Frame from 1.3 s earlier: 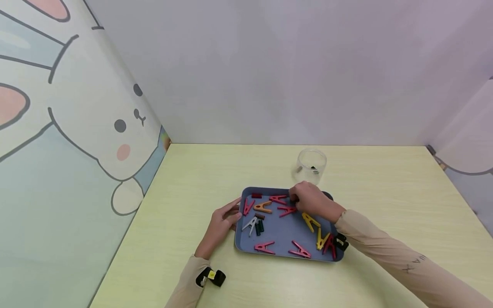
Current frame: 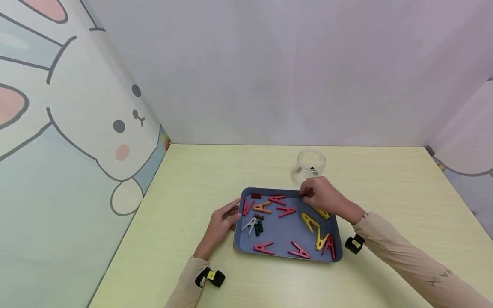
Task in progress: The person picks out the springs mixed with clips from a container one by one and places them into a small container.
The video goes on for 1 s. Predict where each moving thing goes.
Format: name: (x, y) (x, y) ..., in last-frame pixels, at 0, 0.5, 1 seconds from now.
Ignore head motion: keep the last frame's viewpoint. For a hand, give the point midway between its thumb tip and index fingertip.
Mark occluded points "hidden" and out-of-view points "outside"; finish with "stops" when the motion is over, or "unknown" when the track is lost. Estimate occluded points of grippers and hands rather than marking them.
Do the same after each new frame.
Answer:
right hand: (303, 199) (305, 197) (309, 191)

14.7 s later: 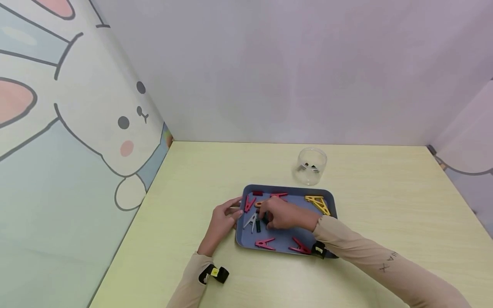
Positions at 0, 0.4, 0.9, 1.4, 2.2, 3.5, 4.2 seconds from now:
dark green coil spring: (266, 219) (268, 217) (272, 214) (273, 212) (277, 209) (284, 200) (288, 195)
right hand: (262, 226) (266, 223) (269, 220) (271, 218) (276, 214) (283, 204) (288, 200)

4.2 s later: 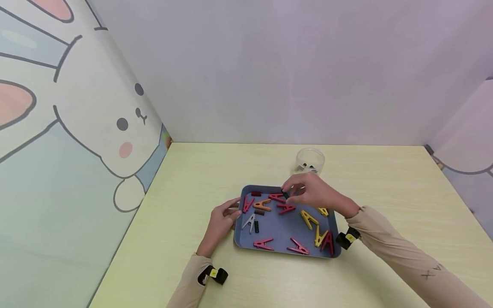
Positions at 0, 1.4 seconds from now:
dark green coil spring: (287, 195) (296, 178)
right hand: (286, 200) (298, 182)

